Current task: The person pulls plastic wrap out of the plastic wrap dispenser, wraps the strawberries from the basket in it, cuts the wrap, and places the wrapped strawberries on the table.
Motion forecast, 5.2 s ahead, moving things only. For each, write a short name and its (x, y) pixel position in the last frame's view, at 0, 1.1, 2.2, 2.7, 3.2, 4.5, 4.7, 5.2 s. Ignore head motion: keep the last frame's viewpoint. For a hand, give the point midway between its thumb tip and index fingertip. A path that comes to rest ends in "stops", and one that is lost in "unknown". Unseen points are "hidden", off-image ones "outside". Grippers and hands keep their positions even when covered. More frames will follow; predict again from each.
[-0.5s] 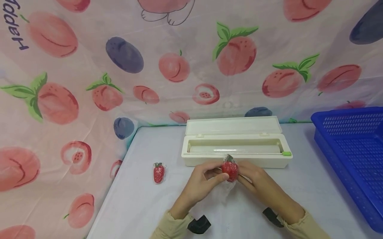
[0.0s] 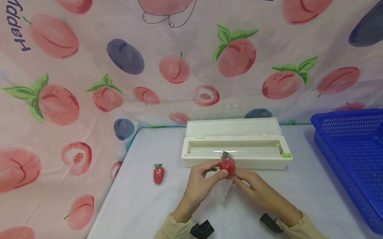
plastic-wrapped red strawberry: (227, 167) (225, 165) (235, 175) (234, 174) (232, 170) stops
left hand: (227, 165) (223, 163) (234, 172) (233, 172) (231, 169) stops
right hand: (227, 174) (231, 178) (238, 166) (240, 165) (238, 163) (234, 167) stops

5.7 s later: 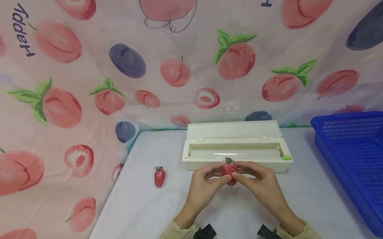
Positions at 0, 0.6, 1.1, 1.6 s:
plastic-wrapped red strawberry: (230, 172) (220, 174) (197, 177) (176, 181)
left hand: (229, 169) (219, 172) (197, 175) (177, 177)
right hand: (233, 168) (229, 171) (239, 173) (252, 174)

